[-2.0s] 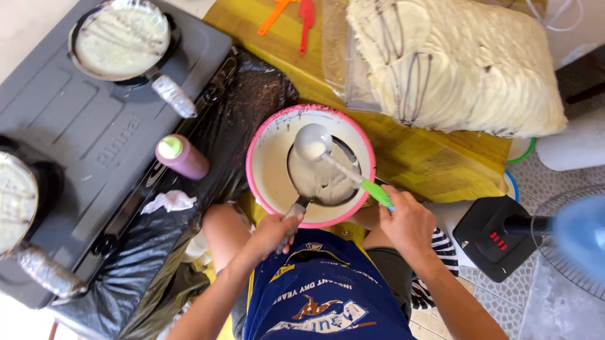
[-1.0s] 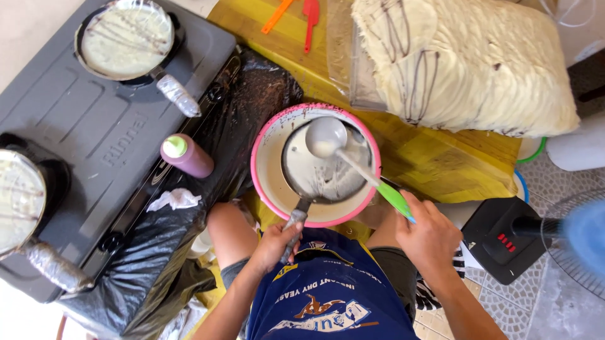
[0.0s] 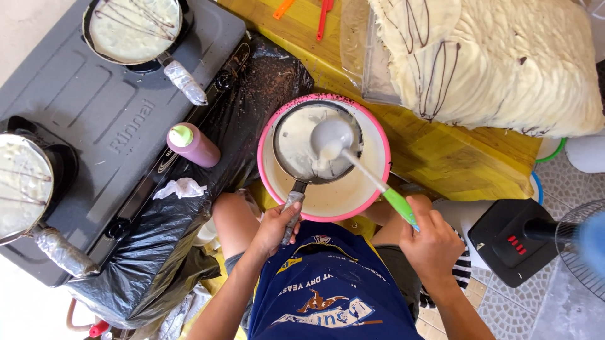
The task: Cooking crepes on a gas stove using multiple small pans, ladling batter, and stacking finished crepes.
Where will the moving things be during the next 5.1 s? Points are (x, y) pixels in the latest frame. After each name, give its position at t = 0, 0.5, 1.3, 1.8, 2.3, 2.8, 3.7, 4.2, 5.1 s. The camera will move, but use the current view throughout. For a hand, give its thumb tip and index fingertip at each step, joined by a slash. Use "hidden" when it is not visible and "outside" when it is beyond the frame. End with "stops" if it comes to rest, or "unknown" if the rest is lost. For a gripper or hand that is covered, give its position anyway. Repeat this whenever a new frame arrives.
small frying pan with foil-wrapped handle: (317, 143) (320, 146) (300, 152) (294, 154) (277, 125) outside (17, 189) stops
small frying pan with foil-wrapped handle: (15, 187) (15, 187) (15, 187) (15, 187) outside (151, 89) (434, 23) (433, 20) (440, 2)
metal ladle with green handle: (365, 172) (361, 193) (354, 205) stops
crepe with chocolate lines: (17, 186) (17, 186) (17, 186) (17, 186) outside (134, 93) hidden hidden hidden
left hand: (299, 201)/(299, 217) (275, 204)/(256, 210) (289, 206)/(281, 214) (294, 206)/(286, 225) (238, 209)/(240, 209) (59, 230)/(89, 233) unknown
right hand: (409, 216)/(410, 202) (382, 213)/(385, 206) (361, 208)/(379, 214) (335, 213)/(353, 192) (2, 251)/(23, 251) (230, 172)/(247, 199) (473, 87)/(478, 56) (483, 83)/(481, 47) (486, 80)/(489, 40)

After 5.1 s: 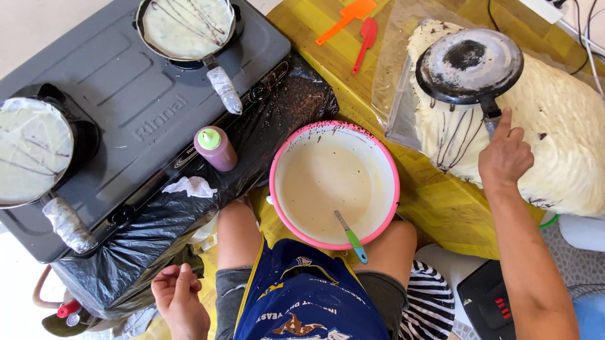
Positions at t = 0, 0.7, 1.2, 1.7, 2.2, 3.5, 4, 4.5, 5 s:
small frying pan with foil-wrapped handle: (469, 65) (388, 47) (256, 118) (232, 145) (245, 147) (290, 150) (422, 276) (430, 286) (435, 287)
red spatula: (365, 43) (365, 43) (365, 43) (365, 43) (365, 43) (378, 69) (455, 319) (454, 325) (466, 309)
left hand: (183, 269)/(175, 273) (229, 264)/(223, 263) (320, 232)/(310, 214) (262, 244)/(259, 244) (271, 242)/(273, 246) (287, 219)/(283, 241) (394, 308)/(379, 311) (401, 325)/(383, 324) (401, 321)/(379, 313)
right hand: (499, 146)/(508, 110) (467, 75)/(450, 45) (322, 206)/(296, 220) (436, 117)/(435, 107) (435, 119)/(429, 110) (378, 103)/(390, 83) (446, 339)/(449, 332) outside/(441, 339) (459, 337)/(454, 324)

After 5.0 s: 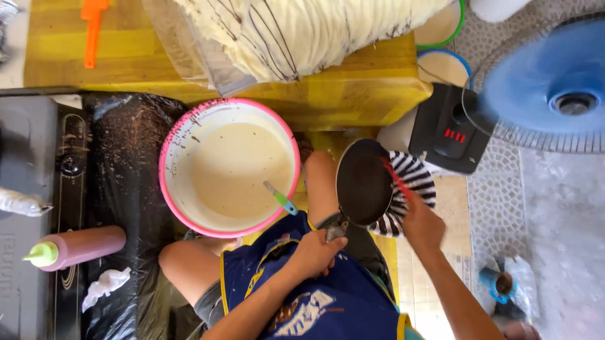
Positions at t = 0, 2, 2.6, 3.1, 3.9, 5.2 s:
small frying pan with foil-wrapped handle: (364, 182) hidden (182, 237) (193, 227) (84, 307) (189, 195)
metal ladle with green handle: (279, 196) (279, 196) (279, 196) (279, 196) hidden (241, 188)
purple squeeze bottle with green cap: (80, 246) (80, 246) (192, 218) (228, 226) (65, 246) (65, 246)
red spatula: (397, 179) (137, 34) stops
right hand: (412, 203)/(407, 194) (120, 266)/(84, 211) (223, 231)/(196, 207) (247, 237)/(228, 204) (188, 222)/(186, 199) (300, 189)/(287, 170)

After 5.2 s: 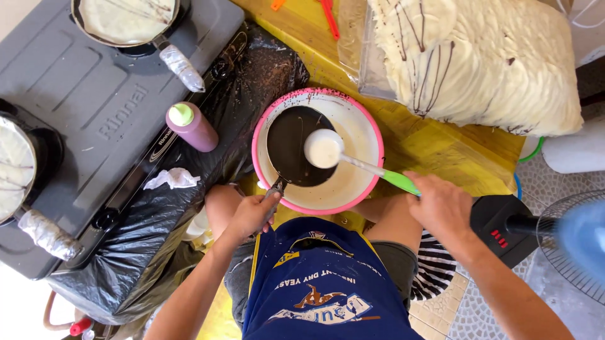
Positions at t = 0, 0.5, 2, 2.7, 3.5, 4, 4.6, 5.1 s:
small frying pan with foil-wrapped handle: (302, 146) (289, 135) (349, 151) (325, 150) (300, 149) (273, 86) (125, 2) (123, 10)
small frying pan with foil-wrapped handle: (126, 14) (126, 14) (126, 14) (126, 14) (126, 14) outside (334, 52) (440, 4)
metal ladle with green handle: (363, 166) (359, 136) (385, 152) (352, 190) (355, 199) stops
crepe with chocolate lines: (127, 14) (127, 14) (127, 14) (127, 14) (127, 14) outside (335, 57) hidden
left hand: (278, 194)/(274, 211) (269, 189)/(275, 209) (316, 212)/(313, 228) (275, 202)/(260, 211) (278, 200)/(263, 208) (275, 157)/(277, 171) (175, 46)/(196, 57) (266, 143)/(309, 156)
right hand: (411, 196)/(408, 175) (409, 177)/(402, 156) (423, 198)/(425, 178) (373, 208)/(373, 203) (333, 183)/(342, 159) (169, 25)/(170, 42) (387, 130)/(364, 123) (453, 104)/(471, 73)

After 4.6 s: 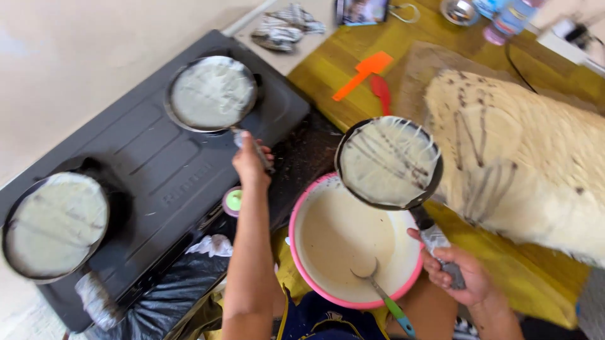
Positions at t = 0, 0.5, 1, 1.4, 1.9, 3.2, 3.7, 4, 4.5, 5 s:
small frying pan with foil-wrapped handle: (389, 162) (501, 131) (487, 131) (482, 125) (354, 132) (361, 268) (349, 260) (220, 222) (169, 176) (181, 179)
purple squeeze bottle with green cap: (233, 202) (233, 202) (233, 202) (233, 202) (233, 202) (395, 283) (404, 323) (330, 211) (272, 190) (272, 190)
crepe with chocolate lines: (389, 162) hidden hidden hidden (470, 141) stops
left hand: (243, 133)/(259, 142) (308, 236)/(347, 254) (322, 265)/(343, 278) (342, 274)/(356, 288) (375, 273)/(360, 237) (333, 338)/outside (326, 334)/outside (240, 311)/(241, 322) (175, 242)/(187, 248) (454, 210)/(455, 178)
right hand: (436, 254)/(410, 235) (510, 230)/(534, 203) (545, 208)/(546, 177) (529, 190)/(537, 155) (388, 239)/(370, 243) (388, 310)/(409, 280) outside/(409, 308) (318, 221)/(332, 196) (281, 220)/(304, 177) (488, 167)/(486, 174)

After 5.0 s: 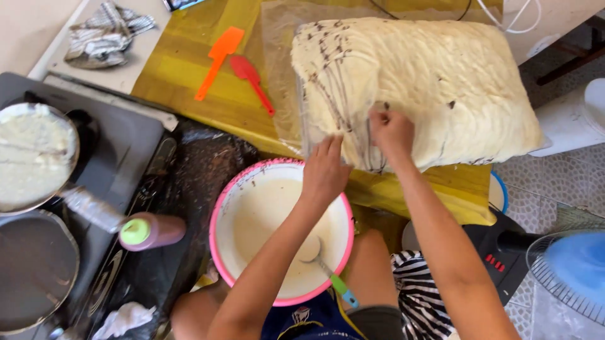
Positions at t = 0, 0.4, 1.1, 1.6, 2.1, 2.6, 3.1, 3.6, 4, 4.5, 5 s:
small frying pan with foil-wrapped handle: (26, 271) (26, 271) (26, 271) (26, 271) (26, 271) (26, 271) (28, 258) (142, 282) (268, 246) (248, 243) (258, 216)
metal ladle with green handle: (330, 275) (330, 275) (330, 275) (330, 275) (330, 275) (330, 275) (324, 275) (344, 255) (341, 276) (312, 266) (306, 310)
crepe with chocolate lines: (340, 97) (347, 79) (344, 76) (350, 84) (356, 93) (349, 91) stops
left hand: (351, 170)/(338, 139) (362, 122)/(358, 102) (350, 96)/(348, 101) (365, 107)/(361, 106) (384, 141)/(380, 129) outside (70, 324)/(104, 317) outside (258, 313)/(256, 325) (242, 311)/(249, 327) (279, 304)/(278, 314)
right hand: (368, 114)/(372, 120) (358, 110)/(362, 107) (374, 100)/(373, 103) (391, 105)/(387, 107) (397, 124)/(386, 115) (223, 262)/(216, 219) (331, 280)/(346, 260) (391, 259)/(385, 255) (398, 289)/(389, 268) (382, 277)/(364, 265) (390, 313)/(369, 302)

